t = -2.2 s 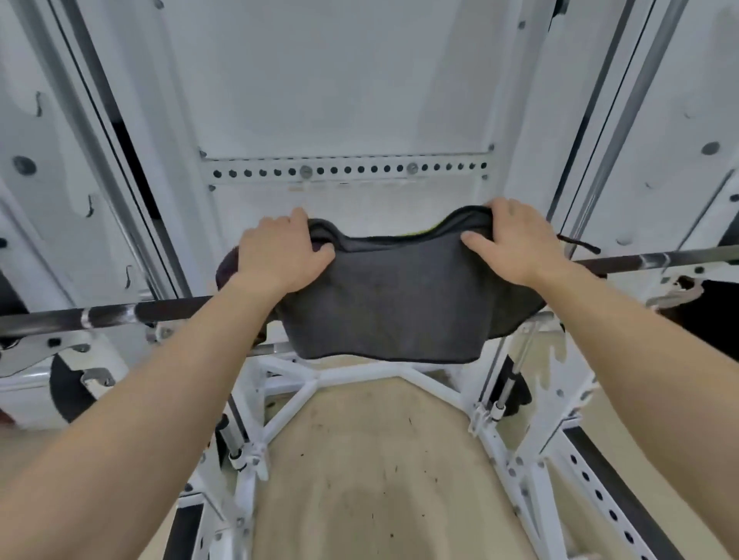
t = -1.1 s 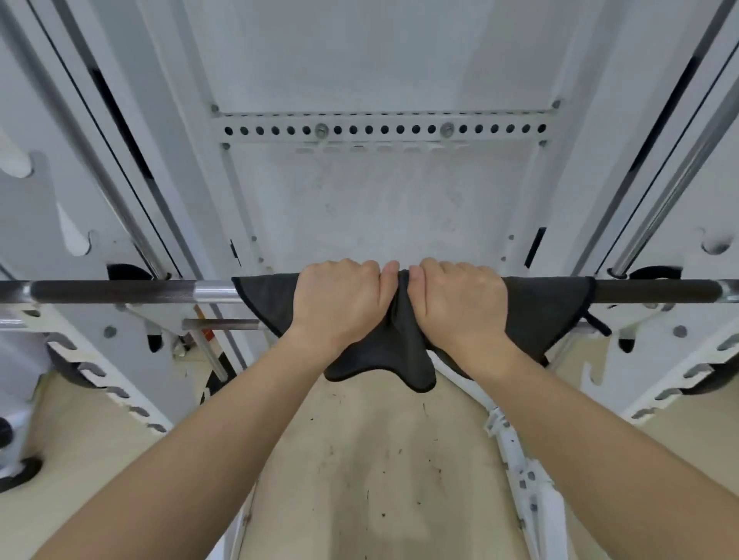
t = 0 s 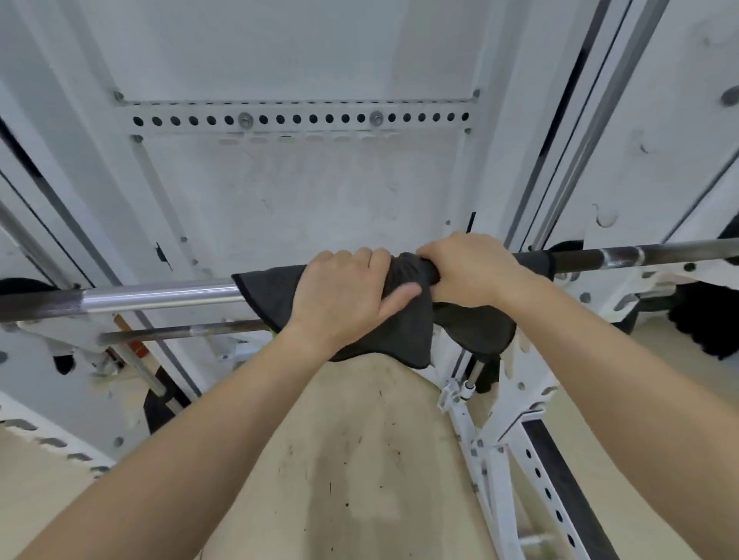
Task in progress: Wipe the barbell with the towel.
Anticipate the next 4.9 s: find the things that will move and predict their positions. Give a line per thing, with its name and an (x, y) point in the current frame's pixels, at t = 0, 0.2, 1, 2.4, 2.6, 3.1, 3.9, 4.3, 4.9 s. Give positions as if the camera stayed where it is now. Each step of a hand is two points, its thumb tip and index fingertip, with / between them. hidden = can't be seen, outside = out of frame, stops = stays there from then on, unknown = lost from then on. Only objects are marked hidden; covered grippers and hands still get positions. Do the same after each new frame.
dark gray towel with green underside: (406, 309) (347, 304) (41, 322) outside (45, 318) outside outside outside outside
left hand: (409, 278)/(365, 279) (305, 288)/(268, 286) (8, 316)/outside outside (24, 305)/outside outside outside outside outside
right hand: (412, 284)/(427, 276) (374, 295)/(383, 286) (77, 309)/(65, 294) (42, 326)/(9, 310) (104, 318)/(95, 302) outside outside outside outside

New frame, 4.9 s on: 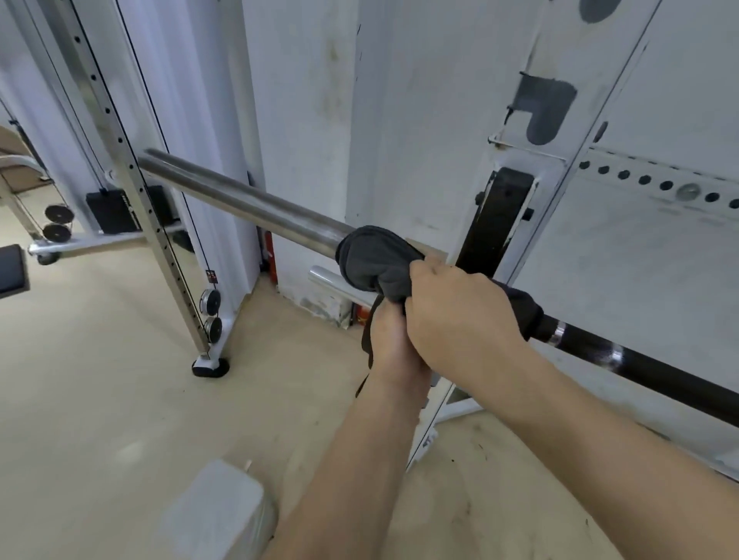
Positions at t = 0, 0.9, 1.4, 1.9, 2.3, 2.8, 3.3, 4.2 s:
dark gray towel with green underside: (387, 268) (456, 295) (436, 293) (417, 311) (419, 312) (405, 310) (440, 280) (519, 286)
left hand: (414, 292)/(433, 286) (447, 252)/(423, 281) (430, 264)/(408, 286) (406, 314)/(403, 290) (402, 271)/(429, 271) (409, 306)/(422, 299) (424, 248)/(406, 267) (523, 294)/(495, 315)
right hand: (417, 283)/(415, 280) (524, 329)/(519, 309) (465, 300)/(459, 261) (419, 249)/(398, 248) (425, 259)/(421, 268) (412, 259)/(410, 273) (480, 261)/(466, 248) (552, 316)/(568, 311)

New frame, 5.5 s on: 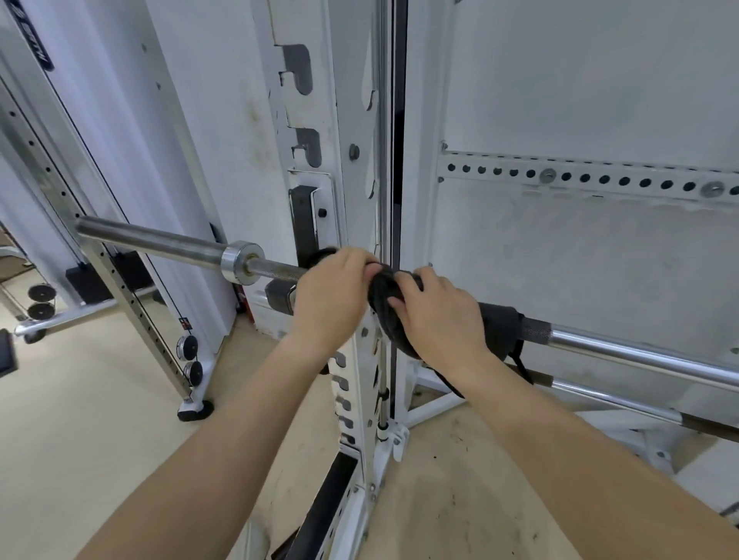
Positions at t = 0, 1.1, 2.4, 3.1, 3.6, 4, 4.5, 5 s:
dark gray towel with green underside: (390, 306) (488, 334) outside outside outside outside outside outside
left hand: (372, 260)/(367, 266) (483, 291)/(473, 294) outside outside outside outside outside outside
right hand: (393, 298)/(405, 282) (512, 300)/(529, 314) outside outside outside outside outside outside

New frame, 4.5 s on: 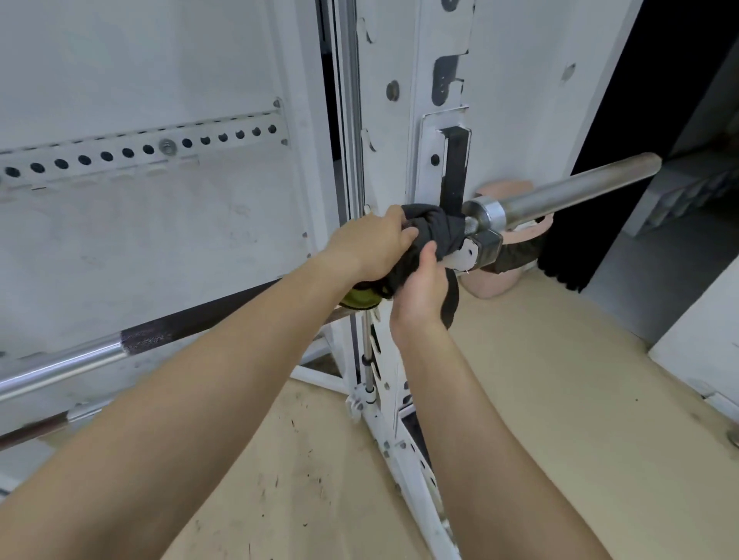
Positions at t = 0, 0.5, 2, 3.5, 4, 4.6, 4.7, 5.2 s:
dark gray towel with green underside: (418, 245) (306, 286) (524, 181) (626, 158) (588, 189) (532, 211) (519, 197) (522, 207)
left hand: (411, 225)/(397, 225) (286, 273)/(256, 275) (517, 207)/(497, 189) (631, 155)/(604, 162) (584, 161)/(565, 174) (537, 228)/(530, 220) (527, 225)/(511, 231) (507, 213)/(507, 193)
right hand: (424, 245)/(418, 248) (299, 282)/(284, 290) (537, 178)/(514, 179) (633, 148)/(620, 156) (597, 147)/(584, 164) (531, 178)/(510, 175) (529, 199)/(506, 180) (543, 186)/(531, 182)

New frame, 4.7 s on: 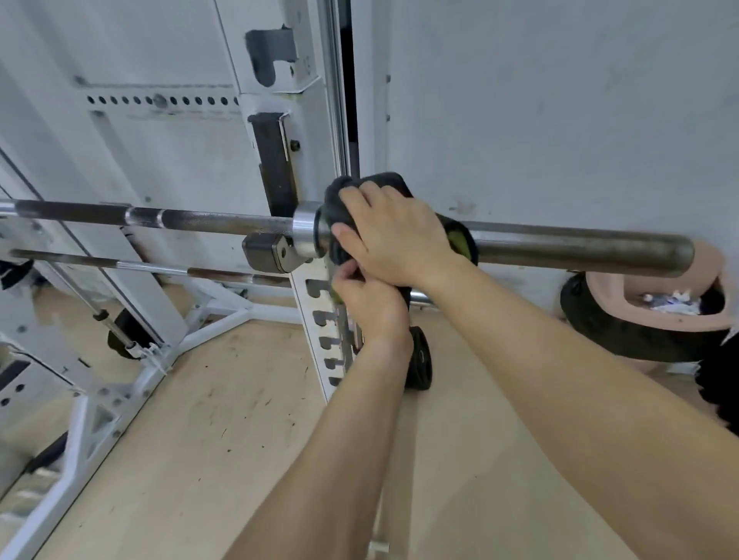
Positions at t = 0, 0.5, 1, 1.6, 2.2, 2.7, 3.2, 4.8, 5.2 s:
dark gray towel with green underside: (364, 219) (381, 235) (354, 241) (398, 241) (440, 246) (505, 252) (580, 259) (589, 265) (657, 260)
left hand: (371, 257)/(365, 259) (360, 235)/(382, 214) (362, 243)/(375, 221) (387, 245)/(407, 221) (453, 256)/(467, 230) (541, 264)/(560, 241) (623, 270)/(653, 255) (594, 277)/(614, 279) (696, 216)/(666, 228)
right hand: (339, 221)/(347, 194) (393, 216)/(412, 210) (360, 206)/(379, 204) (423, 221)/(442, 209) (464, 224)/(479, 215) (531, 214)/(540, 212) (632, 205)/(643, 220) (627, 217)/(636, 244) (699, 261)/(690, 248)

